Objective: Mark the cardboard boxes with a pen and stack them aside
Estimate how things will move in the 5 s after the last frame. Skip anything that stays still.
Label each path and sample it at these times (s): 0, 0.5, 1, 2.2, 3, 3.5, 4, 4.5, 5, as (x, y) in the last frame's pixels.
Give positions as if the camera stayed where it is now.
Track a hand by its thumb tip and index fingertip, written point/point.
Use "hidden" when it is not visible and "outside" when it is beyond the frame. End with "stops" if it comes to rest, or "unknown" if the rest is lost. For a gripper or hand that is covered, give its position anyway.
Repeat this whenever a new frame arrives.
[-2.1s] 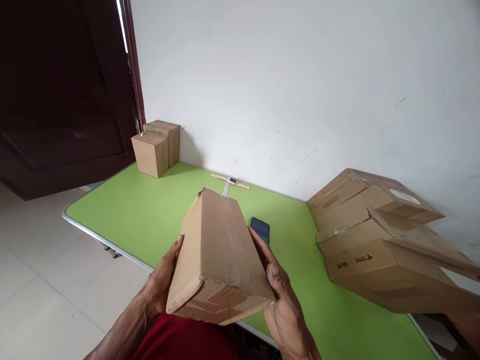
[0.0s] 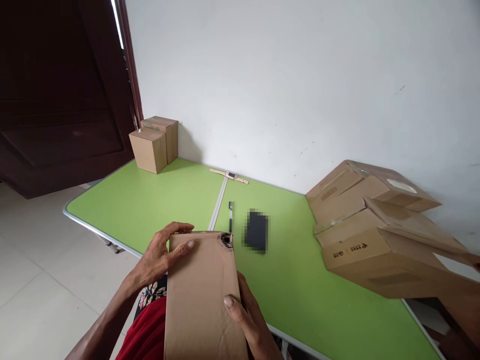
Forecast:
taped cardboard box with a marked corner hole: (204, 298) (203, 292) (202, 290) (201, 288) (201, 292) (200, 289) (199, 282) stops
black and clear pen: (231, 217) (231, 217) (231, 217) (285, 247) (273, 250) (277, 215) (233, 216) (241, 221) (241, 221)
smartphone: (257, 231) (257, 231) (257, 231) (257, 231) (257, 231) (257, 231) (257, 231) (258, 223) (268, 232)
left hand: (193, 239)/(193, 230) (209, 247)/(213, 240) (212, 245)/(208, 246) (212, 262)/(213, 238) (215, 262)/(212, 240) (215, 260)/(212, 239) (209, 258)/(210, 239) (208, 255)/(206, 239) (206, 254)/(203, 237)
right hand: (230, 290)/(221, 263) (236, 268)/(226, 250) (230, 251)/(222, 247) (248, 242)/(244, 242) (235, 248)/(232, 247) (247, 221)/(240, 231) (223, 228)/(228, 228) (244, 234)/(266, 236) (258, 243)/(254, 240)

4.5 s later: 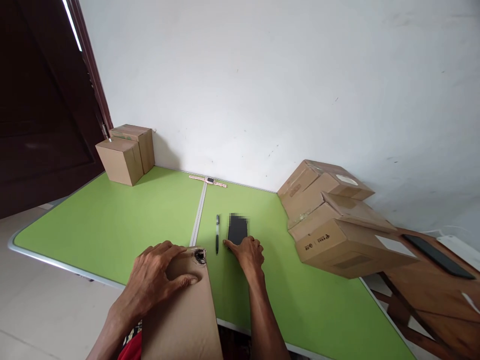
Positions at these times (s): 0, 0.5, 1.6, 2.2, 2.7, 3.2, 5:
taped cardboard box with a marked corner hole: (181, 308) (184, 306) hidden hidden hidden hidden (74, 168)
smartphone: (238, 232) (245, 246) (245, 310) (263, 283) (250, 236) (248, 237) hidden
left hand: (191, 275)/(188, 255) (189, 273)/(185, 254) (187, 267)/(189, 261) (182, 264)/(184, 260) (180, 263)/(184, 259) (172, 256)/(177, 254) (114, 196)/(77, 192)
right hand: (227, 241)/(248, 240) (239, 251)/(236, 247) (250, 293)/(209, 299) (273, 276)/(238, 272) (256, 233)/(246, 231) (259, 239)/(255, 243) (108, 201)/(121, 195)

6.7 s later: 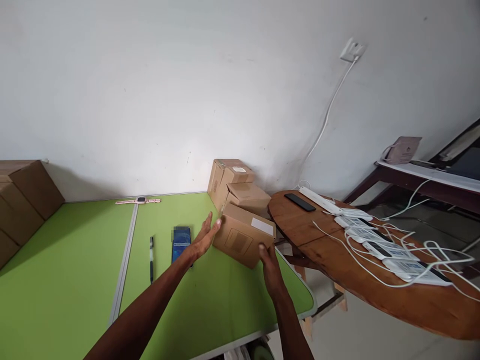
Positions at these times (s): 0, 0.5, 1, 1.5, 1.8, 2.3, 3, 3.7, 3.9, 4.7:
black and clear pen: (151, 259) (151, 259) (151, 259) (151, 259) (151, 259) (151, 259) (151, 259) (151, 259) (151, 259) (159, 229)
printed cardboard box with a round hole: (245, 235) (227, 256) (160, 260) (146, 232) (124, 234) (101, 299) (100, 349) outside outside outside
left hand: (221, 219)/(215, 211) (179, 276)/(185, 245) (136, 239)/(142, 189) (94, 212)/(123, 223) (64, 232)/(104, 234) (47, 284)/(73, 260) outside/(20, 331) (79, 353)/(77, 317) (77, 358)/(75, 318) outside/(75, 319)
right hand: (262, 241)/(261, 231) (250, 264)/(245, 243) (176, 239)/(149, 253) (171, 259)/(171, 222) (135, 265)/(154, 230) unknown

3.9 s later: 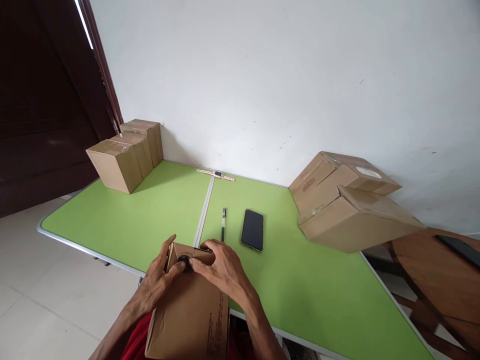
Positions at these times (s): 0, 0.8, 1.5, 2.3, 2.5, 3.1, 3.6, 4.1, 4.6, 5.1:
black and clear pen: (223, 225) (237, 202) (193, 250) (173, 273) (181, 268) (183, 267) (181, 270) (188, 245) (221, 219) (222, 216)
printed cardboard box with a round hole: (190, 304) (191, 293) (189, 295) (188, 295) (188, 296) (189, 295) (189, 296) (188, 296) (190, 291) (188, 291)
left hand: (182, 259)/(174, 236) (176, 266)/(173, 236) (176, 268)/(174, 237) (176, 268)/(173, 237) (176, 267)/(174, 237) (175, 269)/(173, 236) (176, 268)/(173, 236) (175, 268)/(173, 237) (176, 264)/(171, 234) (175, 263)/(172, 236)
right hand: (192, 260)/(199, 254) (227, 207)/(225, 210) (188, 250)/(185, 250) (213, 269)/(192, 262) (204, 274)/(204, 263) (193, 264)/(189, 258) (193, 265)/(190, 265) (215, 238)/(212, 238) (221, 224)/(220, 222) (239, 231)/(252, 228)

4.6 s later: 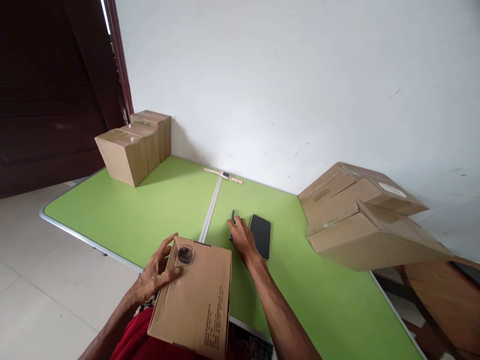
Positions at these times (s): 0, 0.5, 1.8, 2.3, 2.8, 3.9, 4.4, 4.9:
smartphone: (260, 236) (258, 233) (213, 264) (215, 264) (264, 258) (271, 255) (268, 253) (279, 249)
printed cardboard box with a round hole: (193, 296) (191, 298) hidden (228, 293) (221, 293) (220, 292) (205, 279) (118, 210)
right hand: (226, 227)/(225, 225) (245, 236)/(258, 234) (231, 259)/(207, 254) (236, 261)/(209, 256) (284, 256)/(250, 247) (273, 257)/(274, 270) (245, 281)/(256, 256) (156, 227)/(158, 216)

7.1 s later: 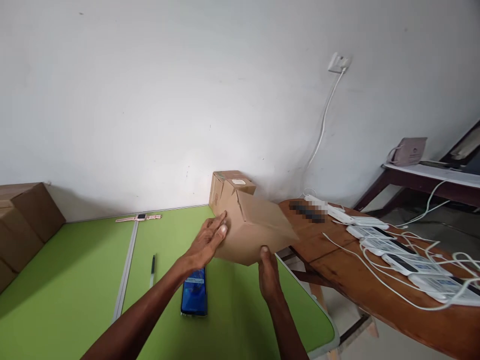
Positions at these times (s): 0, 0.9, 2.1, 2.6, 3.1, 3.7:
long taped cardboard box with a torn corner: (251, 228) (129, 325) (146, 303) (131, 340) (93, 350) outside
left hand: (226, 228)/(229, 218) (74, 263)/(98, 244) outside/(93, 300) outside/(69, 331) outside/(37, 352) outside/(52, 329)

